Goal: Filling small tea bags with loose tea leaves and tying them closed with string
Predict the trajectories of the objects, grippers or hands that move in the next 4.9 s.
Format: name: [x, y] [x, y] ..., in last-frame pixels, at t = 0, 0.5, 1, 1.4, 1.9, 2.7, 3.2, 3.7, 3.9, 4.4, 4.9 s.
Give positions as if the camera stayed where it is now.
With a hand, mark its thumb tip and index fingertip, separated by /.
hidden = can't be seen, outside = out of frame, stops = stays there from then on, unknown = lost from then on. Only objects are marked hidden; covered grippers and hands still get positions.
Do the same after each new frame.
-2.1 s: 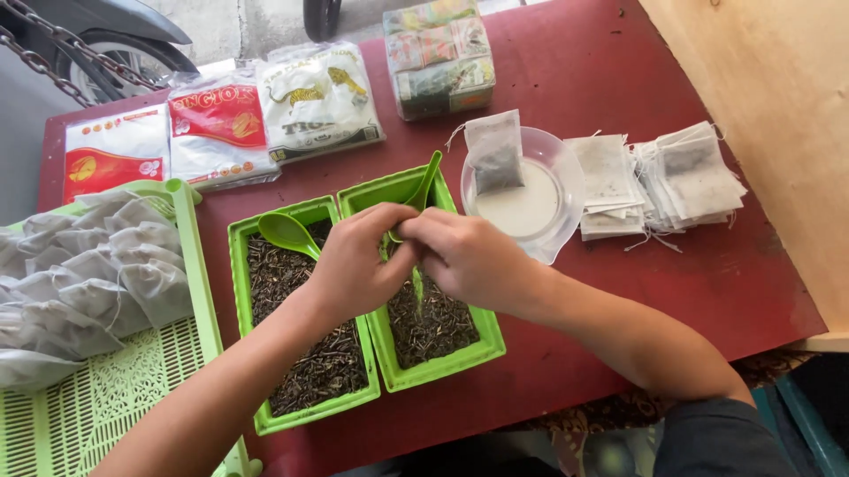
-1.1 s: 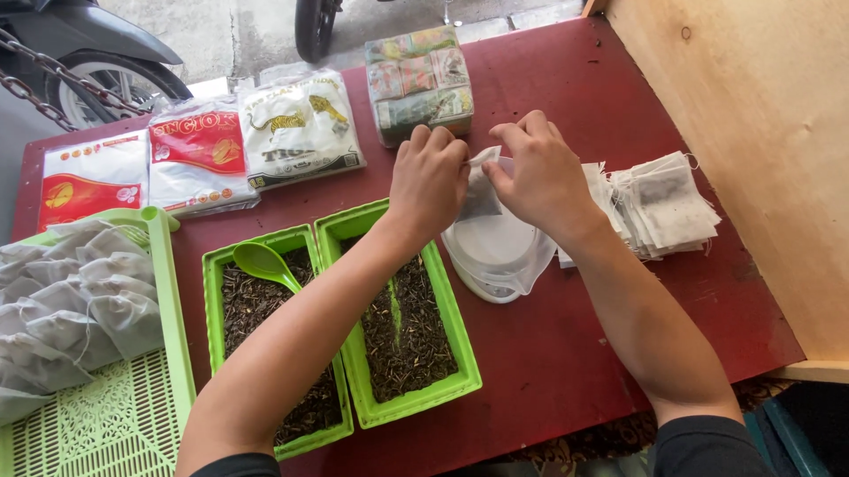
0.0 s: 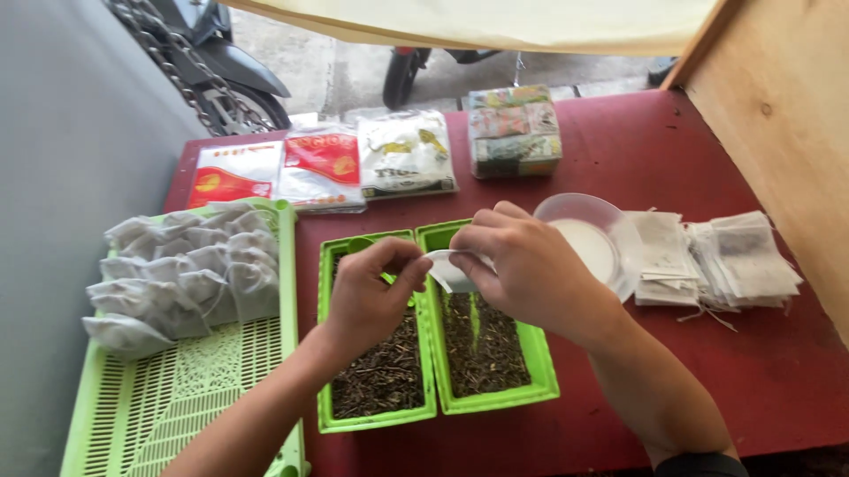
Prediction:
filled white tea bag: [451, 272] [438, 282] [433, 281] [433, 273] [459, 254] [439, 285] [430, 287] [429, 281] [431, 275] stops
left hand: [428, 261]/[426, 261] [422, 272]/[424, 278] [412, 261]/[415, 269] [409, 254]/[414, 259] [393, 241]/[404, 246] [428, 271]/[428, 271] [417, 264]/[422, 271] [402, 257]/[408, 277] [397, 253]/[407, 276] [451, 304]/[428, 236] [451, 294]/[448, 284]
right hand: [458, 262]/[456, 256] [436, 284]/[434, 276] [427, 268]/[430, 271] [428, 260]/[427, 255] [451, 245]/[458, 250] [432, 273]/[437, 272] [427, 271]/[433, 272] [436, 264]/[441, 265] [441, 257]/[424, 258] [446, 254]/[434, 254] [442, 277]/[450, 274]

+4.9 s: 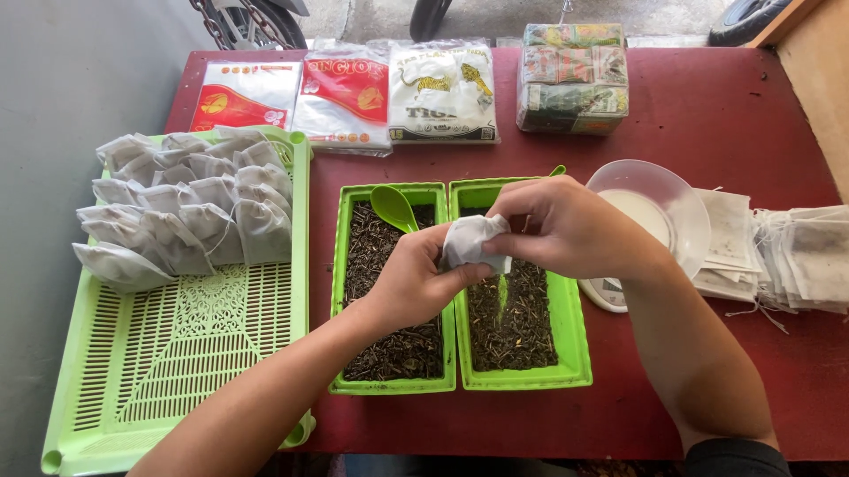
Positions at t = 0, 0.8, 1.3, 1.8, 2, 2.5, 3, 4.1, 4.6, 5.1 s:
filled white tea bag: [476, 245] [468, 231] [459, 205] [297, 205] [210, 236] [169, 256] [174, 254] [180, 264] stops
left hand: [490, 267]/[487, 254] [480, 256]/[476, 240] [471, 235]/[460, 221] [287, 253]/[275, 206] [196, 272]/[188, 246] [164, 282]/[139, 250] [191, 286]/[190, 290] [293, 279]/[294, 264] [590, 252]/[588, 226] [707, 257]/[747, 213]
right hand: [485, 247]/[494, 244] [473, 238]/[480, 224] [458, 242]/[464, 217] [289, 241]/[297, 225] [221, 253]/[229, 234] [183, 248]/[183, 244] [182, 245]/[171, 229] [292, 270]/[293, 274] [599, 227]/[591, 228] [775, 222]/[757, 206]

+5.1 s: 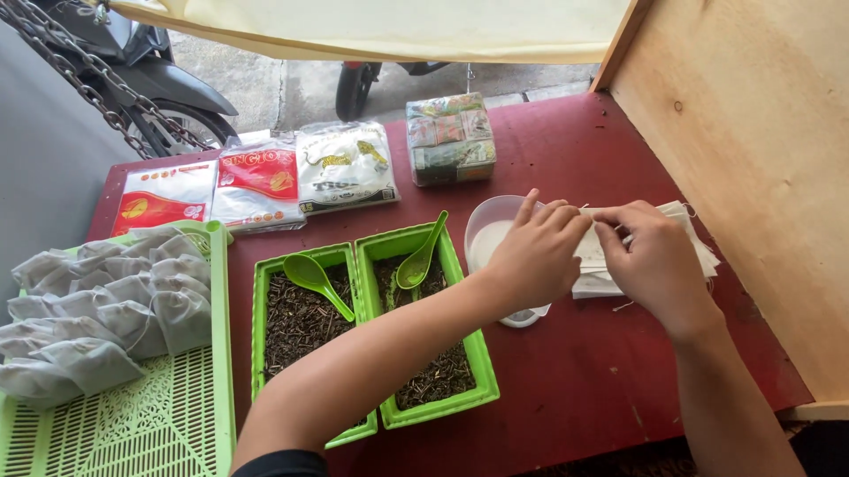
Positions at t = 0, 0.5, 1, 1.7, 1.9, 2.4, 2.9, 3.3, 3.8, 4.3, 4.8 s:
empty white tea bag: [592, 242] [592, 242] [592, 242] [592, 242] [592, 242] [605, 234] [612, 239] [635, 234] [424, 253] [341, 313] [342, 311]
left hand: [572, 264]/[587, 222] [580, 267]/[600, 208] [585, 261]/[583, 248] [589, 259]/[597, 241] [589, 250]/[600, 238] [593, 249]/[596, 243] [604, 252]/[597, 241] [636, 230]/[630, 202] [425, 242]/[417, 244] [324, 294]/[333, 312] [327, 298]/[340, 306]
right hand: [600, 226]/[588, 216] [585, 255]/[592, 242] [586, 276]/[592, 267] [602, 259]/[604, 258] [605, 259]/[607, 258] [604, 259]/[602, 250] [622, 241]/[622, 237] [645, 206]/[650, 202] [438, 228]/[435, 224] [335, 295]/[320, 286] [335, 304]/[329, 290]

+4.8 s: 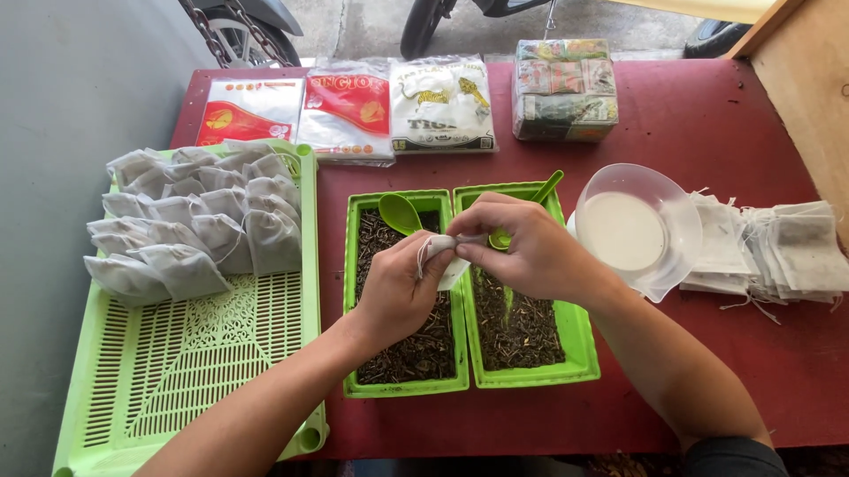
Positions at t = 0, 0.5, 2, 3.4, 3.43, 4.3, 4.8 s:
empty white tea bag: [446, 261] [452, 263] [455, 258] [456, 252] [454, 254] [445, 241] [447, 237]
left hand: [448, 246]/[455, 256] [449, 248]/[443, 267] [446, 246]/[465, 222] [446, 251]/[451, 250] [444, 249]/[448, 249] [477, 268]/[434, 200] [463, 280]/[431, 188]
right hand: [456, 253]/[451, 237] [463, 253]/[460, 241] [470, 263]/[455, 249] [449, 254]/[453, 265] [452, 255]/[457, 265] [463, 228]/[446, 229] [461, 233]/[470, 248]

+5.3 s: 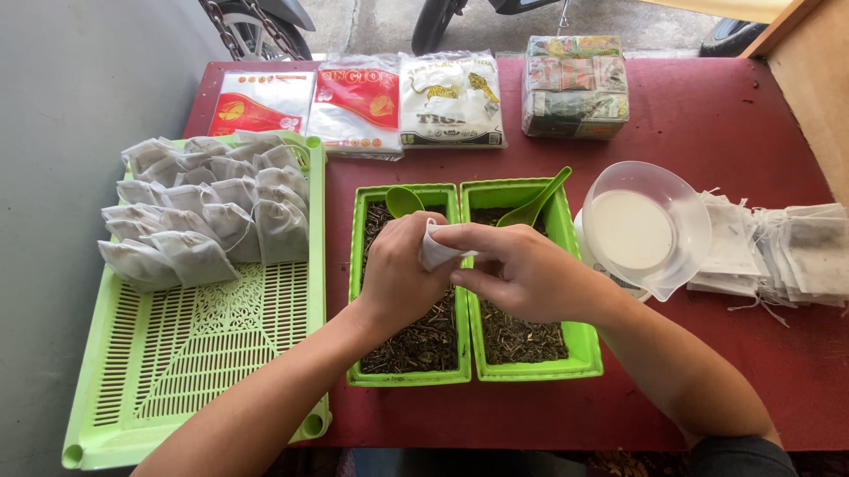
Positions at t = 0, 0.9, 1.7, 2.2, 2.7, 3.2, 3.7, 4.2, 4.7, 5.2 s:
empty white tea bag: [438, 246] [426, 235] [393, 210] [373, 233] [382, 238] [393, 246] [369, 232] [359, 223] [343, 219] [335, 217]
green plastic spoon: [405, 204] [405, 204] [430, 239] [417, 221] [419, 225] [420, 228] [423, 208] [408, 197] [387, 200] [385, 215]
left hand: [460, 252]/[443, 232] [444, 240]/[437, 230] [417, 207]/[410, 203] [386, 239]/[380, 233] [391, 238]/[386, 235] [397, 245]/[394, 242] [383, 231]/[377, 232] [378, 224]/[372, 224] [360, 215]/[358, 219] [354, 213]/[349, 215]
right hand: [461, 274]/[430, 240] [465, 232]/[462, 214] [441, 252]/[446, 254] [437, 245]/[453, 254] [449, 233]/[461, 247] [431, 259]/[455, 247] [446, 207]/[442, 200] [420, 197]/[412, 185] [406, 209]/[397, 211] [407, 228]/[385, 224]

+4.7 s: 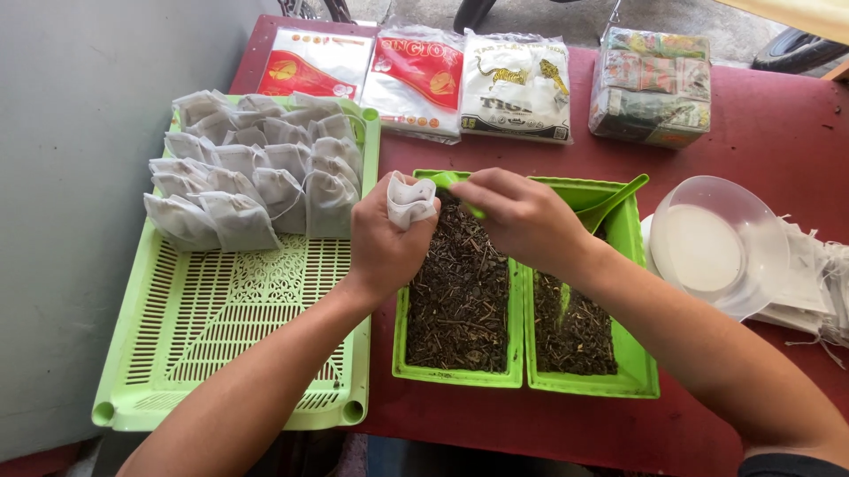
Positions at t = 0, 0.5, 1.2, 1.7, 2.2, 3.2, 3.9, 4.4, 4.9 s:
empty white tea bag: [410, 201] [401, 197] [422, 206] [432, 212] [442, 218] [453, 226] [442, 216] [444, 217] [429, 212]
green plastic spoon: [454, 186] [449, 201] [480, 193] [487, 198] [489, 198] [491, 203] [494, 200] [492, 201] [505, 193]
left hand: [428, 199]/[425, 203] [423, 196]/[416, 197] [434, 210]/[431, 212] [441, 221]/[439, 221] [449, 229]/[442, 233] [459, 235]/[450, 237] [455, 221]/[456, 217] [455, 223]/[460, 218] [449, 210]/[452, 215]
right hand: [475, 198]/[465, 199] [472, 218]/[450, 212] [498, 208]/[489, 191] [498, 193]/[491, 183] [499, 182]/[490, 187] [497, 186]/[490, 202] [503, 181]/[492, 192] [501, 180]/[490, 189] [522, 169]/[510, 177]

